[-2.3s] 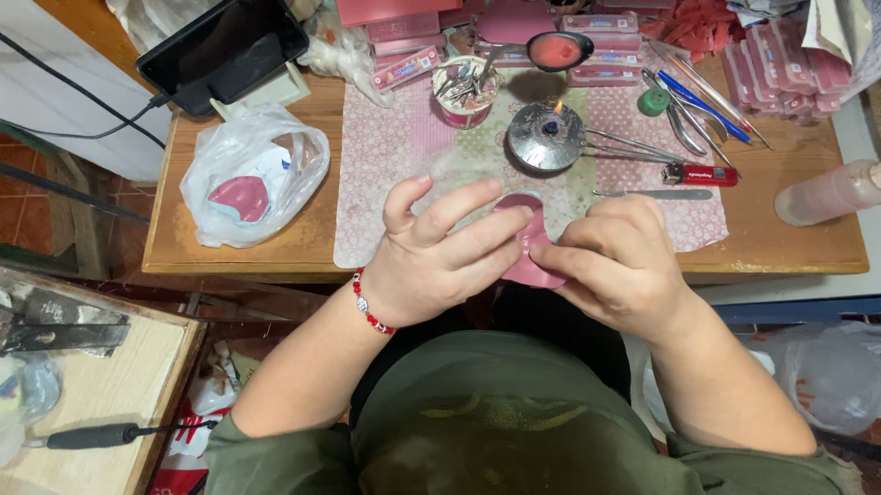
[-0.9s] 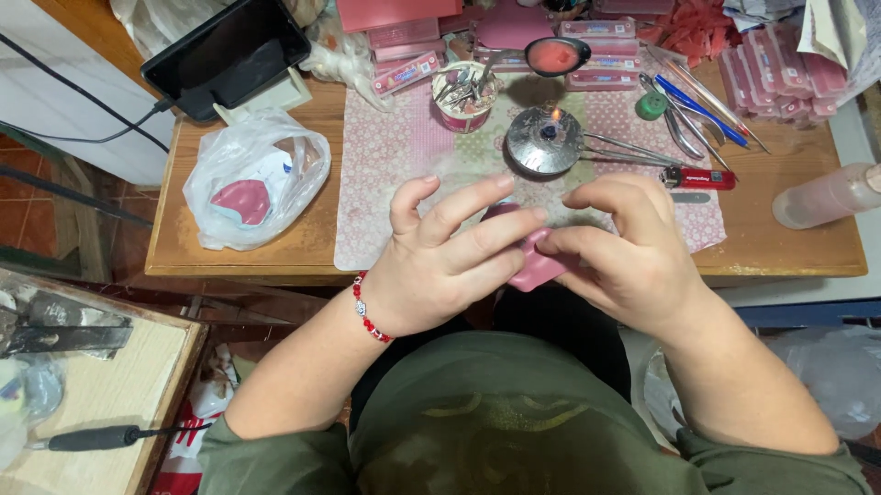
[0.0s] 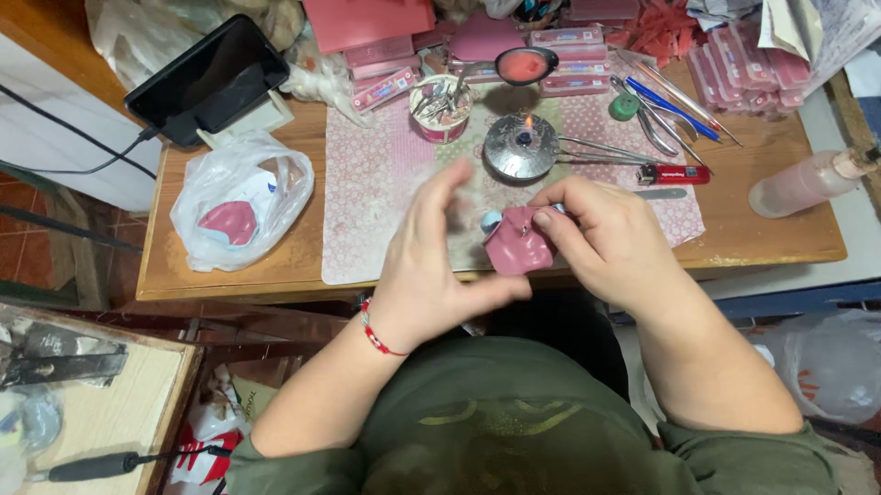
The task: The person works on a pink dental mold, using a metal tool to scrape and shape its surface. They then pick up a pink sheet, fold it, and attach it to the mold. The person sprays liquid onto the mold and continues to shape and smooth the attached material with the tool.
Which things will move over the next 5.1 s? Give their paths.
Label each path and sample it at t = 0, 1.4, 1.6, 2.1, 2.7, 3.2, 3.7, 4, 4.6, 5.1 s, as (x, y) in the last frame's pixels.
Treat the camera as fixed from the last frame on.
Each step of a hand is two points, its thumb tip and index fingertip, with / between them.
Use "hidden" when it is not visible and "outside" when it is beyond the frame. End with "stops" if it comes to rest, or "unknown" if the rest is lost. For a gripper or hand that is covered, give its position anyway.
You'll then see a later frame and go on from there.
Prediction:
blue dental mold covered with pink wax: (520, 239) (492, 186) (481, 188) (477, 202) (474, 205) (493, 229) (518, 244) (541, 263) (527, 244) (511, 263)
translucent plastic bottle with nozzle: (804, 184) (599, 233) (539, 245) (543, 237) (537, 258) (710, 189) (799, 185) stops
left hand: (528, 294)/(463, 167) (467, 185)/(455, 168) (456, 186)/(445, 168) (450, 196)/(442, 179) (448, 197)/(442, 183) (469, 220)/(461, 213) (499, 240)/(490, 225) (538, 262)/(521, 241) (526, 273)/(538, 262) (516, 289)/(511, 243)
right hand: (539, 212)/(537, 213) (569, 257)/(596, 217) (517, 280)/(541, 217) (522, 260)/(550, 203) (517, 270)/(536, 225) (676, 205)/(719, 181) (771, 217)/(816, 208) (557, 238)/(574, 218) (554, 223)/(551, 200) (524, 275)/(522, 236)

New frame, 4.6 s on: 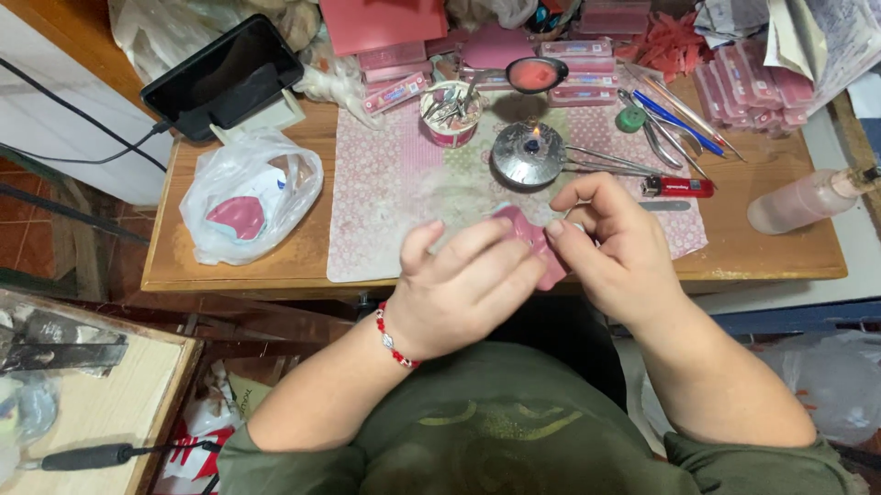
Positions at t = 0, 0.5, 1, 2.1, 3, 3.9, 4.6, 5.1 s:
blue dental mold covered with pink wax: (531, 247) (516, 265) (498, 263) (510, 263) (508, 266) (502, 320) (515, 265) (502, 215)
translucent plastic bottle with nozzle: (804, 201) (804, 201) (804, 201) (804, 201) (804, 201) (804, 201) (804, 201) (690, 229)
left hand: (530, 275)/(543, 266) (520, 291)/(516, 246) (513, 290)/(505, 244) (521, 305)/(529, 307) (499, 289)/(501, 279) (495, 304)/(518, 206) (528, 263)/(542, 234) (490, 201)/(492, 173)
right hand: (559, 228)/(557, 205) (528, 278)/(528, 239) (522, 275)/(524, 250) (544, 284)/(546, 274) (523, 315)/(518, 265) (564, 339)/(523, 330) (820, 218)/outside (655, 245)/(702, 219)

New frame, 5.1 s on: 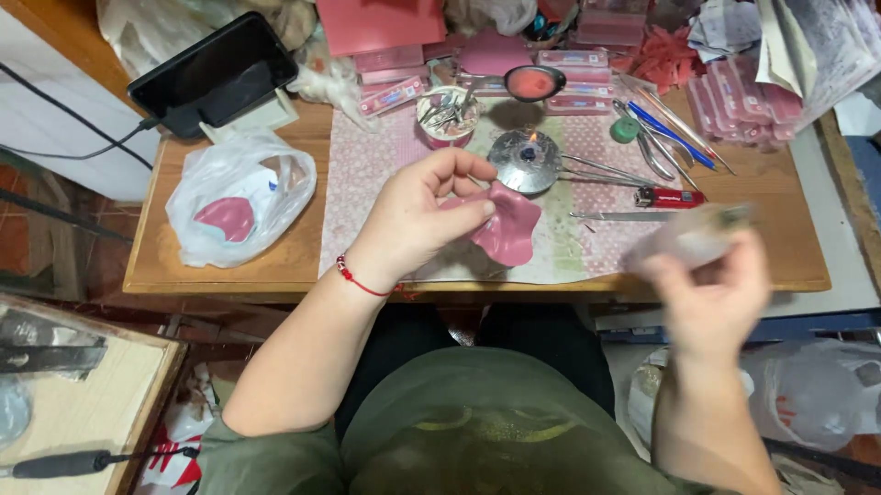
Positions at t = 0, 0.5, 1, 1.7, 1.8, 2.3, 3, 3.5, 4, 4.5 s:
blue dental mold covered with pink wax: (501, 223) (491, 217) (492, 218) (497, 238) (496, 237) (502, 239) (504, 240) (501, 312) (519, 287) (527, 292)
translucent plastic bottle with nozzle: (684, 241) (552, 276) (536, 291) (562, 264) (566, 264) (563, 270) (786, 215) (770, 231) stops
left hand: (489, 209)/(492, 181) (479, 200)/(486, 163) (488, 203)/(490, 164) (484, 219)/(489, 179) (482, 217)/(487, 179) (490, 221)/(496, 182) (493, 217)/(496, 182) (529, 297)/(533, 255) (517, 325)/(507, 262) (516, 310)/(510, 264)
right hand: (650, 256)/(696, 232) (527, 304)/(556, 247) (517, 318)/(534, 268) (542, 282)/(563, 238) (544, 281)/(566, 237) (544, 286)/(565, 243) (764, 219)/(802, 207) (525, 298)/(518, 299) (520, 309)/(516, 277) (520, 316)/(528, 278)

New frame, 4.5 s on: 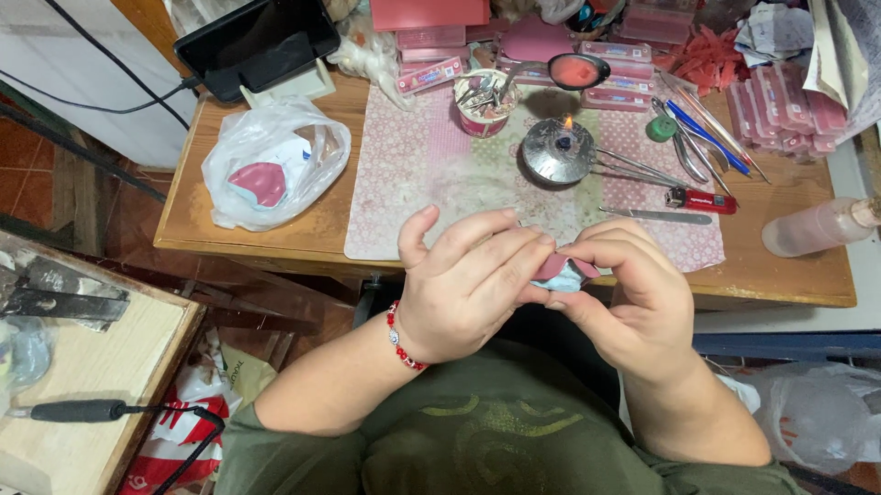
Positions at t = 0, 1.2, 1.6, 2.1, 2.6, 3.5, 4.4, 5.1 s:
blue dental mold covered with pink wax: (562, 271) (567, 254) (552, 268) (525, 261) (522, 285) (527, 283) (527, 250) (537, 260)
left hand: (550, 287)/(548, 241) (527, 316)/(542, 259) (523, 269)/(510, 237) (503, 230)/(499, 236) (523, 263)/(525, 249) (523, 255)/(531, 238) (492, 230)/(489, 199) (497, 241)/(502, 213)
right hand: (552, 294)/(562, 258) (563, 279)/(583, 262) (531, 288)/(542, 289) (507, 295)/(515, 278) (532, 271)/(524, 235) (537, 254)/(531, 248) (554, 257)/(559, 212) (562, 260)/(574, 234)

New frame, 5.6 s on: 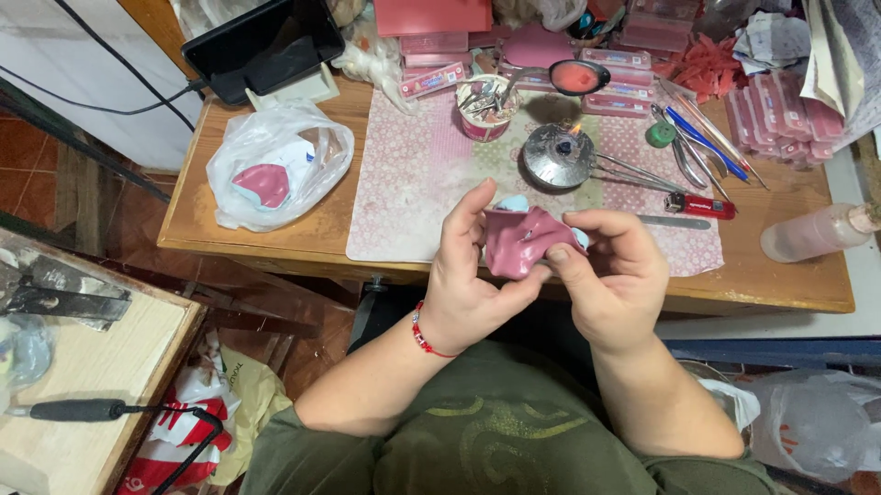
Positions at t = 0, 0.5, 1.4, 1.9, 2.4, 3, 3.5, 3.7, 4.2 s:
blue dental mold covered with pink wax: (526, 239) (523, 220) (539, 182) (539, 186) (524, 199) (486, 208) (488, 212) (490, 215) (478, 205)
translucent plastic bottle with nozzle: (815, 234) (815, 234) (575, 257) (555, 260) (647, 247) (808, 233) stops
flat metal scalpel tool: (665, 220) (665, 220) (665, 220) (665, 220) (665, 220) (665, 220) (665, 220) (710, 205) (578, 258)
left hand: (542, 272)/(484, 187) (537, 251)/(499, 169) (551, 213)/(506, 130) (545, 217)/(510, 141) (543, 232)/(503, 156) (498, 242)/(473, 172) (502, 245)/(488, 191) (500, 247)/(490, 200) (488, 235)/(476, 191)
right hand: (560, 245)/(577, 215) (563, 264)/(568, 228) (558, 295)/(603, 231) (541, 285)/(569, 231) (632, 268)/(678, 234) (746, 235)/(737, 238) (673, 237)/(663, 232) (689, 242)/(694, 192) (522, 249)/(538, 236)

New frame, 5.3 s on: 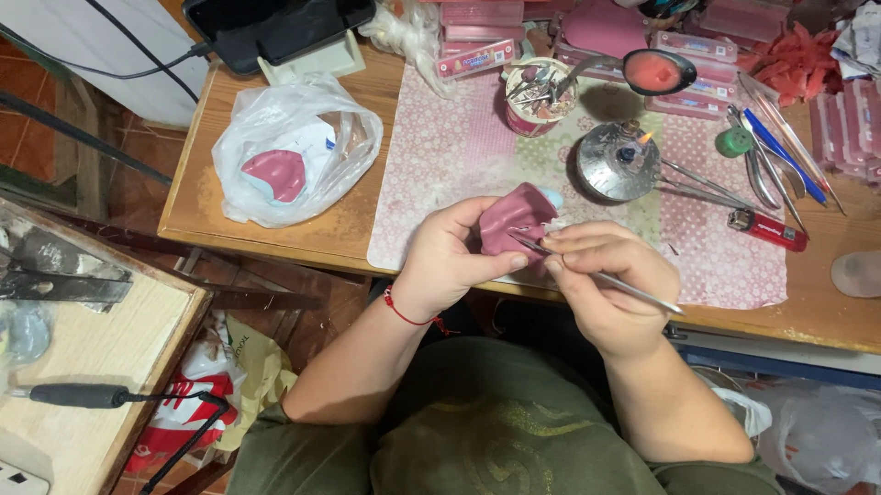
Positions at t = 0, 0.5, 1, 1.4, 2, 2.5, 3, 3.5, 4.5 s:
blue dental mold covered with pink wax: (518, 226) (516, 228) (522, 232) (515, 221) (599, 256) (583, 245) (588, 214) (577, 178) (570, 197)
translucent plastic bottle with nozzle: (858, 274) (858, 274) (858, 274) (858, 274) (858, 274) (858, 274) (854, 257) (605, 252) (769, 251)
flat metal scalpel tool: (597, 274) (607, 266) (639, 274) (726, 276) (686, 287) outside (878, 335) (667, 331) (788, 338)
left hand: (528, 262)/(522, 210) (524, 260)/(518, 209) (527, 262)/(522, 215) (527, 251)/(519, 206) (588, 290)/(577, 238) (562, 255)/(569, 228) (576, 241)/(579, 214) (560, 214)/(545, 162) (554, 223)/(550, 170)
right hand: (545, 253)/(565, 265) (558, 261)/(575, 261) (580, 266)/(596, 268) (654, 267)/(678, 265) (629, 242)/(676, 252) outside (841, 273)/outside (596, 289)/(672, 295) (755, 271)/(835, 290)

